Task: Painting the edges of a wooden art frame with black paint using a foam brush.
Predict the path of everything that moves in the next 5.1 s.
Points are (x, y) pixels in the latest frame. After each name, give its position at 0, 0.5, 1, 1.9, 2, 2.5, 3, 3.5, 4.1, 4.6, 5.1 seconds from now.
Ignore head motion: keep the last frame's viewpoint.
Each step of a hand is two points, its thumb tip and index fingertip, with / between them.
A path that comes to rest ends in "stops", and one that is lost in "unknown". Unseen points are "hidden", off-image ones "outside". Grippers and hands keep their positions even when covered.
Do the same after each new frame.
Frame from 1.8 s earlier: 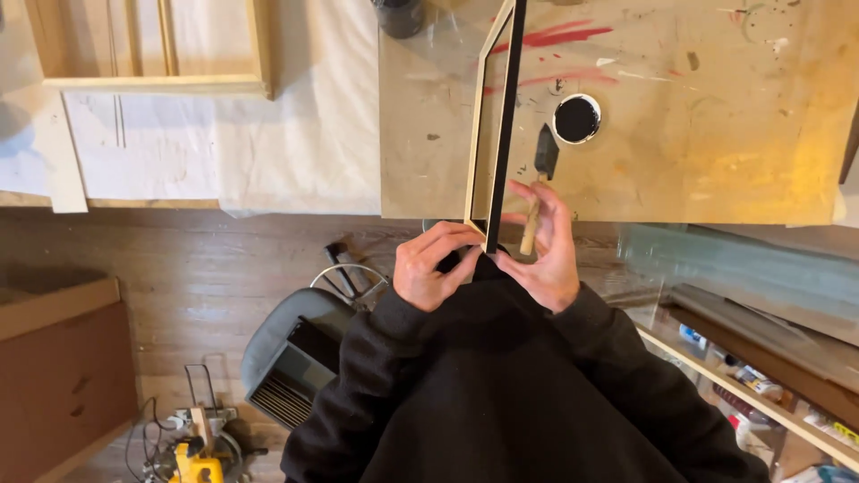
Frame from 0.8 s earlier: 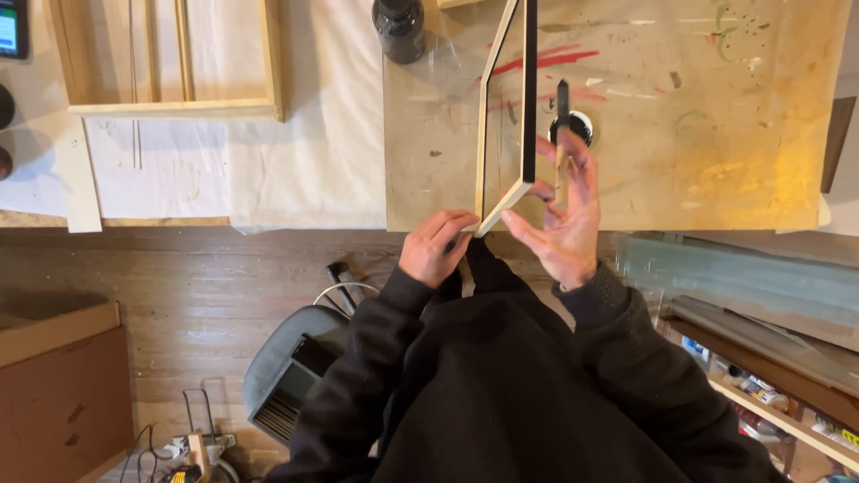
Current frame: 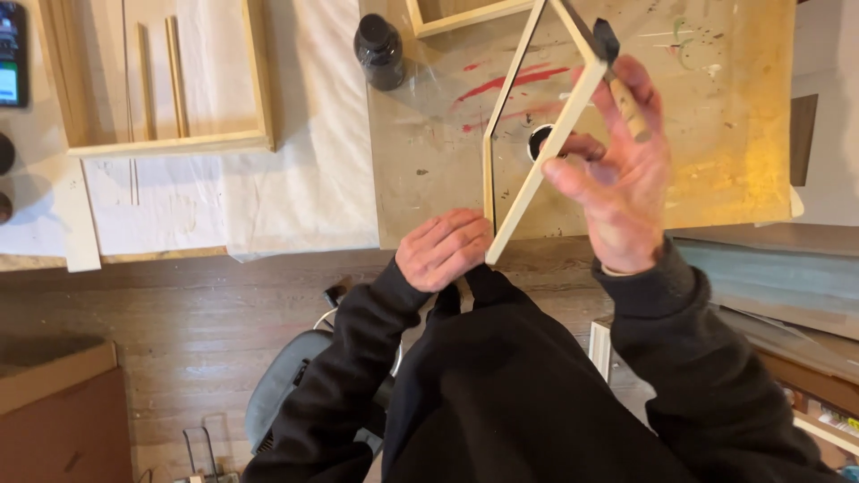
thin wooden art frame with black edges: (534, 121) (464, 151) (473, 212) (499, 215) (500, 216) (502, 224) (496, 233) (494, 241) (493, 243) (497, 251) (503, 257)
black foam brush with wooden handle: (619, 81) (626, 131) (578, 127) (586, 124) (589, 125) (650, 114) (640, 247) (621, 258) (606, 236) (594, 143) (568, 44)
left hand: (482, 242)/(481, 232) (482, 293)/(485, 281) (507, 329)/(505, 322) (539, 334)/(539, 326) (541, 335)/(540, 327) (543, 337)/(543, 329) (529, 343)/(535, 335) (523, 353)/(527, 348) (525, 357)/(533, 355) (527, 373)/(538, 373) (531, 385)/(542, 383)
right hand: (548, 166)/(606, 70) (629, 127)/(626, 132) (576, 124)/(581, 117) (584, 123)/(588, 116) (586, 124)/(589, 117) (659, 104)/(657, 103) (631, 272)/(604, 236) (611, 298)/(577, 252) (593, 268)/(560, 220) (604, 158)/(583, 129) (645, 42)/(622, 55)

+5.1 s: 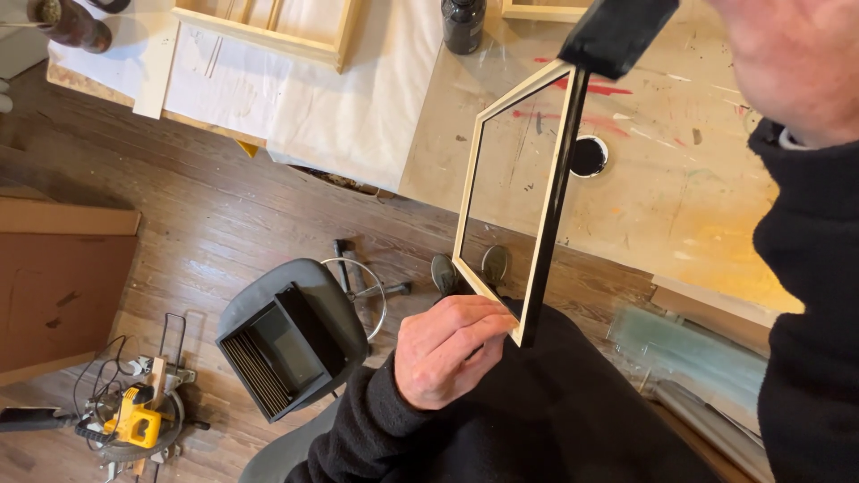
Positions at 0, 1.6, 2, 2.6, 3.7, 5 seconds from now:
thin wooden art frame with black edges: (515, 195) (519, 198) (524, 200) (513, 196) (495, 179) (509, 165)
black foam brush with wooden handle: (651, 7) hidden outside (660, 163) (692, 426) (618, 212)
left hand: (495, 326)/(506, 316) (500, 343)/(512, 329) (503, 346)/(515, 332) (498, 338)/(509, 327) (504, 315)/(511, 303) (502, 197)/(497, 170)

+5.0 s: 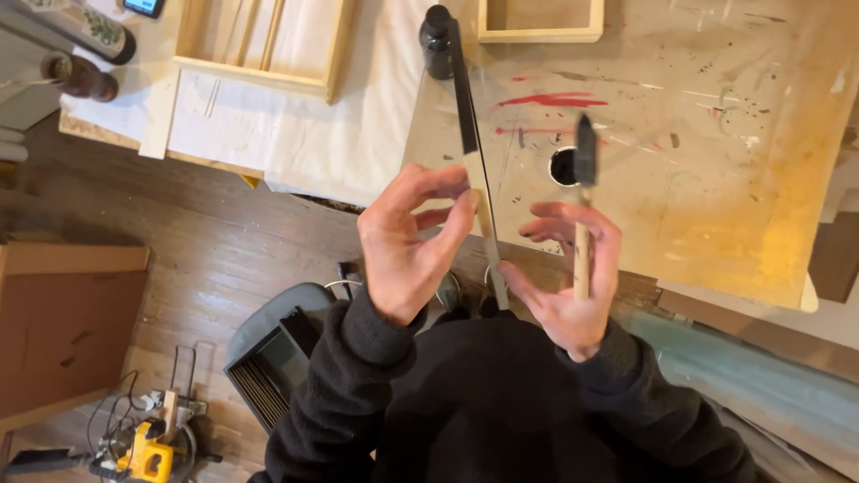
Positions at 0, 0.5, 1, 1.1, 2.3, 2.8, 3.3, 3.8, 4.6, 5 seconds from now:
thin wooden art frame with black edges: (478, 168) (456, 149) (458, 152) (465, 154) (454, 175) (450, 180) (463, 185) (464, 183) (487, 208) (489, 210)
black foam brush with wooden handle: (584, 204) (568, 187) (582, 167) (583, 160) (605, 157) (598, 148) (614, 158) (634, 170) (570, 206) (564, 155)
left hand: (472, 197)/(466, 173) (462, 156)/(452, 130) (469, 146)/(463, 117) (484, 182)/(479, 153) (452, 200)/(449, 175) (448, 203)/(445, 179) (462, 205)/(459, 179) (466, 207)/(465, 179) (453, 187)/(498, 191) (452, 195)/(500, 196)
right hand: (497, 272)/(565, 203) (496, 234)/(545, 191) (498, 218)/(552, 177) (500, 209)/(557, 167) (604, 155)/(605, 154) (595, 148)/(597, 146) (613, 155)/(614, 154) (633, 169)/(633, 168) (551, 219)/(549, 216) (547, 173)/(545, 175)

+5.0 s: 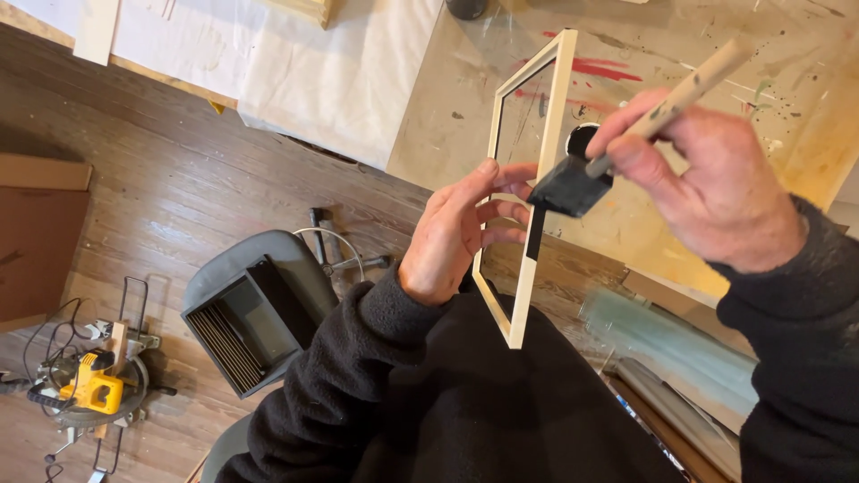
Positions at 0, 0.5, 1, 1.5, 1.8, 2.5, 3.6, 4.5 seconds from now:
black foam brush with wooden handle: (634, 137) (650, 12) outside outside outside (654, 117) (660, 130) (618, 244)
left hand: (484, 165)/(536, 172) (485, 175)/(535, 181) (477, 178)/(530, 183) (475, 177)/(529, 184) (478, 176)/(534, 184) (472, 165)/(534, 177) (477, 165)/(537, 172) (464, 167)/(524, 171)
right hand: (611, 157)/(601, 157) outside/(665, 17) outside outside outside (615, 121)/(635, 87) (623, 137)/(634, 102) (604, 246)/(586, 210)

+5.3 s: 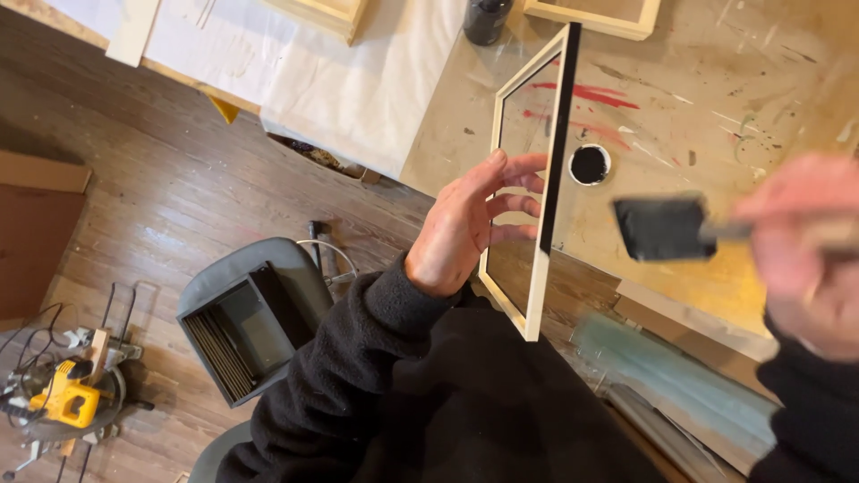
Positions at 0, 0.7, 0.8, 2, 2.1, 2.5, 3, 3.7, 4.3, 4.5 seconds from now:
thin wooden art frame with black edges: (528, 181) (530, 177) (530, 176) (519, 168) (515, 169) (507, 165) (500, 163) (500, 164) (503, 172) (491, 173)
black foam brush with wooden handle: (738, 231) (655, 193) (654, 222) (609, 393) (611, 399) (602, 423) (593, 418) (598, 421) (593, 271) (633, 240)
left hand: (494, 155)/(547, 162) (495, 153)/(551, 159) (492, 150)/(548, 157) (476, 134)/(538, 137) (471, 132)/(534, 136) (460, 127)/(521, 127) (457, 122)/(521, 121) (455, 117)/(522, 118) (458, 130)/(520, 134) (451, 133)/(515, 135)
right hand: (683, 278)/(697, 236) (638, 205)/(651, 176) (636, 225)/(650, 198) (606, 399)/(603, 363) (599, 400)/(600, 368) (599, 446)/(599, 423) (580, 426)/(589, 405) (592, 439)/(596, 404) (569, 284)/(574, 269) (599, 255)/(601, 237)

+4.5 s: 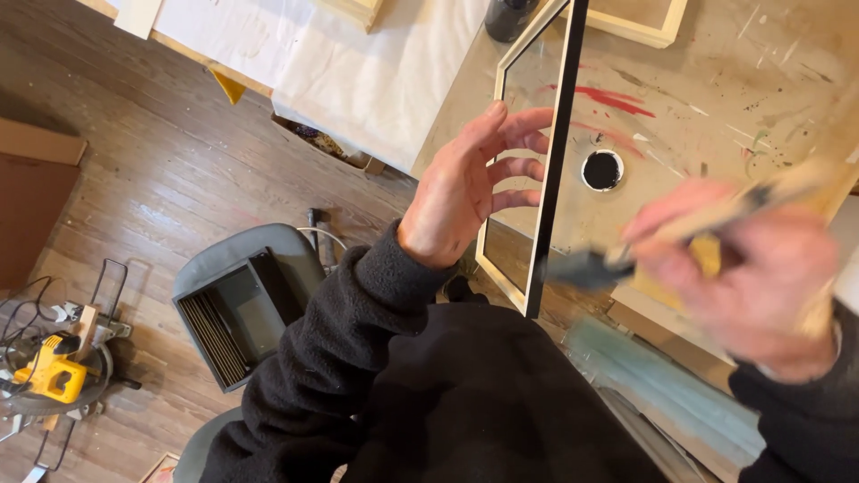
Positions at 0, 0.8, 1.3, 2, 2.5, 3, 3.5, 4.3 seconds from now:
thin wooden art frame with black edges: (530, 154) (540, 155) (551, 157) (558, 165) (611, 167) (621, 194) (721, 243) (734, 242)
black foam brush with wooden handle: (678, 231) (647, 202) (696, 3) outside (709, 159) (671, 165) (779, 218) (846, 231)
left hand: (496, 108)/(557, 117) (502, 111)/(562, 121) (511, 121)/(571, 134) (506, 127)/(565, 144) (546, 120)/(601, 146) (608, 131)/(655, 167) (726, 190)/(763, 224) (680, 193)/(697, 209)
right hand: (641, 244)/(642, 226) (625, 222)/(622, 206) outside/(707, 13) outside/(826, 29) (649, 187)/(706, 148) (580, 183)/(675, 153) (684, 235)/(786, 208) (772, 257)/(849, 226)

